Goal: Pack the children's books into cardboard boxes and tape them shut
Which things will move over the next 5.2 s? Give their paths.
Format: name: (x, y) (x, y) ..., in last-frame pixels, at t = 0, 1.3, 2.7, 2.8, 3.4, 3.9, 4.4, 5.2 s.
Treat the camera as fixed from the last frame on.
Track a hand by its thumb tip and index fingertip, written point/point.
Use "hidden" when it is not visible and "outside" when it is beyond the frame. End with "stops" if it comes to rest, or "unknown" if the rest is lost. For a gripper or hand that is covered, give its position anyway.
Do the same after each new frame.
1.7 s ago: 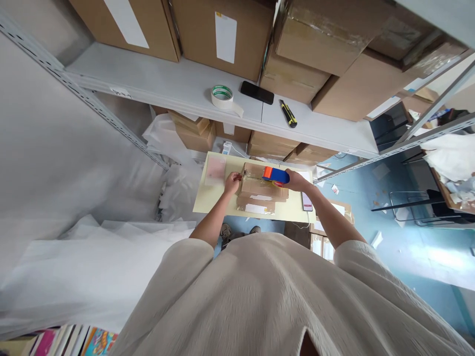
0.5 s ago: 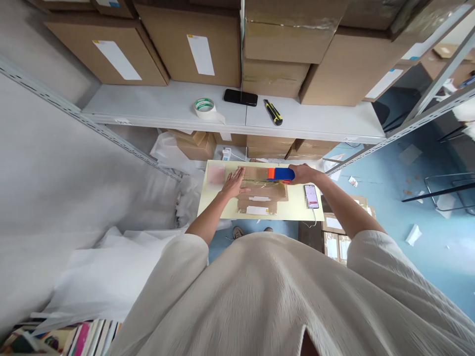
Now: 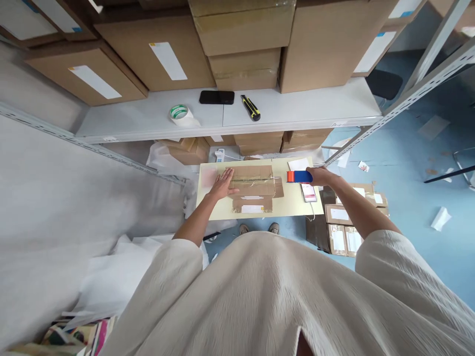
small cardboard box with white labels: (252, 184) (251, 184) (250, 184) (250, 185) (251, 184) (251, 184) (252, 183) (247, 169)
blue and orange tape dispenser: (299, 177) (296, 177) (300, 183) (298, 183) (289, 183) (276, 196) stops
left hand: (238, 190)/(234, 169) (239, 192)/(233, 169) (241, 191)/(235, 168) (241, 191)/(235, 168) (240, 190)/(236, 169) (241, 190)/(242, 177) (239, 183)/(236, 169) (229, 179)/(222, 165)
right hand: (312, 185)/(307, 178) (292, 184)/(287, 176) (292, 187)/(296, 188) (291, 188)/(296, 189) (283, 185)/(289, 181) (259, 176)/(271, 164) (270, 170)/(273, 166) (268, 173)/(277, 158)

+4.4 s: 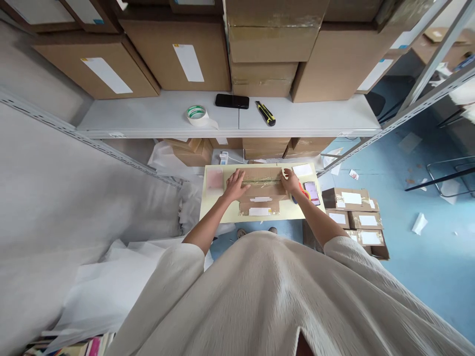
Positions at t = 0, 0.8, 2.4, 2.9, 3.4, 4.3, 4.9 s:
small cardboard box with white labels: (261, 185) (260, 171) (258, 184) (258, 184) (257, 176) stops
left hand: (250, 185)/(245, 171) (242, 180)/(236, 166) (242, 178)/(235, 169) (240, 174)/(232, 166) (233, 178)/(231, 177) (245, 186)/(249, 173) (245, 190)/(249, 187)
right hand: (280, 173)/(281, 170) (281, 175)/(289, 161) (278, 174)/(279, 171) (276, 172)/(278, 166) (286, 175)/(280, 173) (279, 165)/(277, 163) (280, 169)/(279, 167)

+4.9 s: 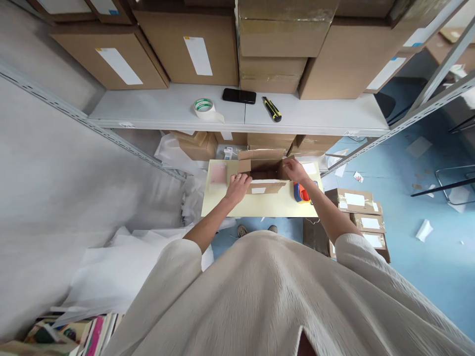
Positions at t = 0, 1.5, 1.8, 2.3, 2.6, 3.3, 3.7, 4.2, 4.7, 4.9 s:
pink book in white foam wrap: (217, 174) (217, 174) (217, 174) (217, 174) (219, 173) (219, 173) (213, 159) (258, 170) (261, 177) hidden
left hand: (248, 184)/(251, 182) (253, 198)/(244, 174) (250, 190)/(242, 171) (209, 174)/(209, 171) (215, 177)/(211, 176) (218, 179)/(214, 177) (210, 166)/(204, 165) (250, 171)/(251, 165) (238, 166)/(237, 157) (232, 172)/(220, 160)
right hand: (283, 165)/(282, 164) (279, 192)/(271, 162) (280, 192)/(272, 163) (280, 192)/(272, 164) (281, 193)/(272, 164) (282, 192)/(273, 165) (281, 191)/(272, 164) (280, 187)/(276, 167) (294, 168)/(296, 155) (295, 161)/(292, 160)

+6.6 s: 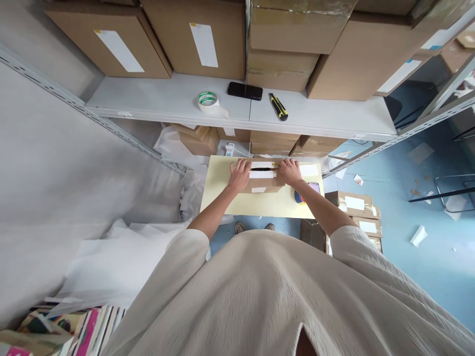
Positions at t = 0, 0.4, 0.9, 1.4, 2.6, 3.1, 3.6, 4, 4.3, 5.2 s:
blue and orange tape dispenser: (299, 196) (299, 196) (301, 188) (302, 189) (269, 166) (275, 169) (271, 169) (265, 169) (269, 168) (265, 168)
left hand: (248, 175)/(253, 162) (256, 184)/(256, 172) (249, 187)/(250, 174) (251, 187)/(249, 175) (253, 187)/(254, 175) (252, 163)/(252, 160) (254, 164)/(249, 158) (234, 168)/(226, 162) (221, 171)/(212, 168) (231, 177)/(226, 173)
right hand: (276, 171)/(276, 161) (277, 179)/(276, 171) (296, 194)/(299, 194) (299, 196)/(299, 197) (269, 176)/(276, 169) (276, 181)/(280, 171) (273, 181)/(277, 170) (269, 180)/(274, 170) (275, 178)/(278, 167) (270, 177)/(276, 168)

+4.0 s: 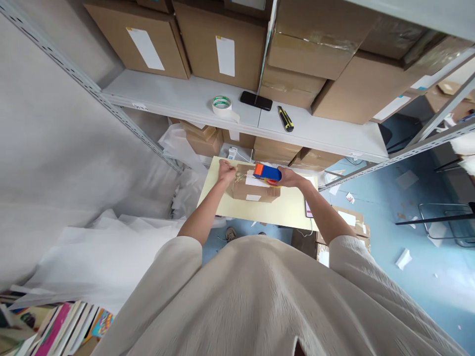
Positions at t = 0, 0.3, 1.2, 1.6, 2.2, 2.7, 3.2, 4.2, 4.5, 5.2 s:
blue and orange tape dispenser: (267, 174) (270, 174) (266, 174) (266, 174) (266, 174) (266, 175) (307, 184) (287, 186) (288, 185) (292, 188)
left hand: (236, 170)/(230, 164) (223, 172)/(215, 168) (231, 180)/(227, 175) (235, 181)/(231, 177) (246, 179)/(246, 164) (250, 187)/(247, 169) unknown
right hand: (270, 186)/(275, 176) (275, 185)/(279, 175) (271, 183)/(277, 175) (271, 184)/(276, 175) (271, 184)/(275, 175) (271, 186)/(274, 175) (314, 194)/(314, 186) (295, 196)/(291, 187) (294, 193)/(290, 185) (289, 197)/(295, 191)

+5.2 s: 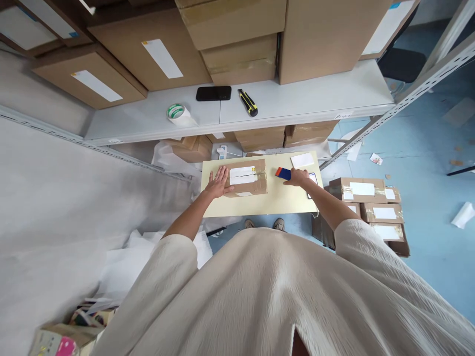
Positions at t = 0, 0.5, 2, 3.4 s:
blue and orange tape dispenser: (284, 174) (289, 181) (289, 189) (287, 185)
left hand: (232, 186)/(228, 169) (235, 186)/(228, 169) (221, 191)/(223, 180) (237, 195)/(235, 181)
right hand: (284, 184)/(291, 175) (291, 188)/(293, 186) (264, 185)/(265, 175) (289, 192)/(292, 188)

